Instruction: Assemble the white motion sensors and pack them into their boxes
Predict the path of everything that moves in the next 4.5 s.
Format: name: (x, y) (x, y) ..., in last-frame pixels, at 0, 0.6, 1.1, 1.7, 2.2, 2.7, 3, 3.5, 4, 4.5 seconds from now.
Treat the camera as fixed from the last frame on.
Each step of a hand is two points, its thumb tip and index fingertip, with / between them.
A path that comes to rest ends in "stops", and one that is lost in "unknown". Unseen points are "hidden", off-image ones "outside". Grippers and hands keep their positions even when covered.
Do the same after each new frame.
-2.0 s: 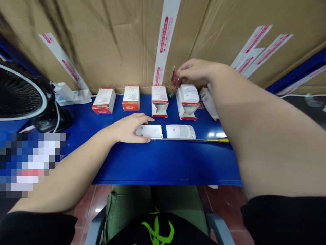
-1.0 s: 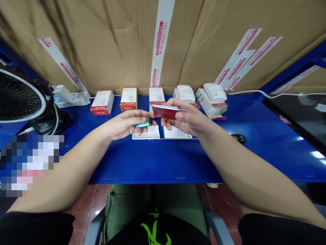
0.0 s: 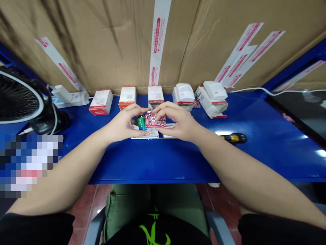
red circuit board with green battery: (154, 120) (142, 122) (143, 128) (146, 129) (144, 128) (144, 128) (144, 128) (146, 130) stops
left hand: (149, 135)/(151, 112) (138, 130)/(144, 115) (139, 134)/(145, 124) (141, 136)/(146, 125) (139, 135)/(145, 124) (140, 134)/(144, 124) (138, 134)/(143, 124) (142, 138)/(148, 126) (140, 138)/(147, 127) (137, 135)/(142, 126)
right hand: (157, 128)/(157, 123) (153, 137)/(150, 119) (154, 139)/(148, 123) (153, 139)/(149, 124) (153, 139)/(149, 124) (154, 139)/(149, 123) (155, 140)/(148, 124) (152, 140)/(148, 126) (153, 136)/(147, 129) (153, 136)/(145, 132)

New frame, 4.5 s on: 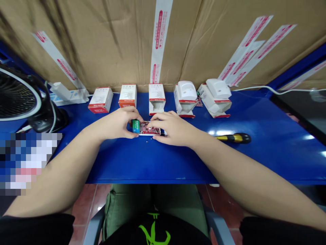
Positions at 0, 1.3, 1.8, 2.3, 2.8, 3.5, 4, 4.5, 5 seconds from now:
red circuit board with green battery: (148, 127) (147, 128) (148, 128) (149, 128) (149, 128) (146, 128) (140, 127) (149, 127) (149, 127)
right hand: (154, 135)/(146, 131) (151, 132)/(147, 132) (151, 135)/(149, 133) (151, 136)/(147, 133) (156, 136)/(151, 132) (151, 138)/(150, 139) (144, 140)/(146, 143) (145, 150)/(143, 152) (139, 158)/(145, 162)

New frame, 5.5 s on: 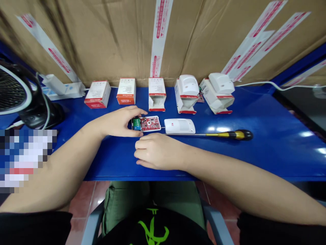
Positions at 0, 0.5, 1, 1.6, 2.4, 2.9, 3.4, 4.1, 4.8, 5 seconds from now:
left hand: (142, 133)/(148, 116) (143, 130)/(149, 117) (144, 131)/(146, 119) (146, 130)/(149, 116) (148, 131)/(149, 118) (148, 131)/(149, 118) (148, 132)/(150, 119) (148, 134)/(151, 120) stops
right hand: (135, 161)/(142, 159) (140, 145)/(141, 149) (157, 118)/(154, 120) (151, 119)/(151, 121) (151, 118)/(150, 120) (149, 119)/(150, 119) (150, 122)/(149, 121) (152, 122)/(150, 123) (153, 120)/(153, 125) (154, 121)/(152, 126)

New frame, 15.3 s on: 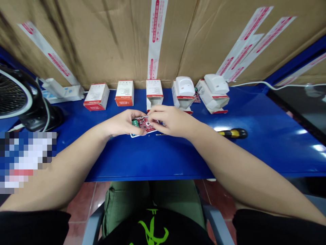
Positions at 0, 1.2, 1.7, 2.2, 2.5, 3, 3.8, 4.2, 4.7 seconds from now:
yellow and black screwdriver: (221, 133) (244, 134) hidden hidden hidden hidden hidden (146, 15) hidden
left hand: (146, 135)/(150, 125) (140, 134)/(147, 118) (140, 134)/(148, 118) (141, 134)/(148, 116) (144, 134)/(151, 121) (147, 132)/(151, 123) stops
right hand: (150, 123)/(149, 127) (242, 140)/(249, 133) unknown

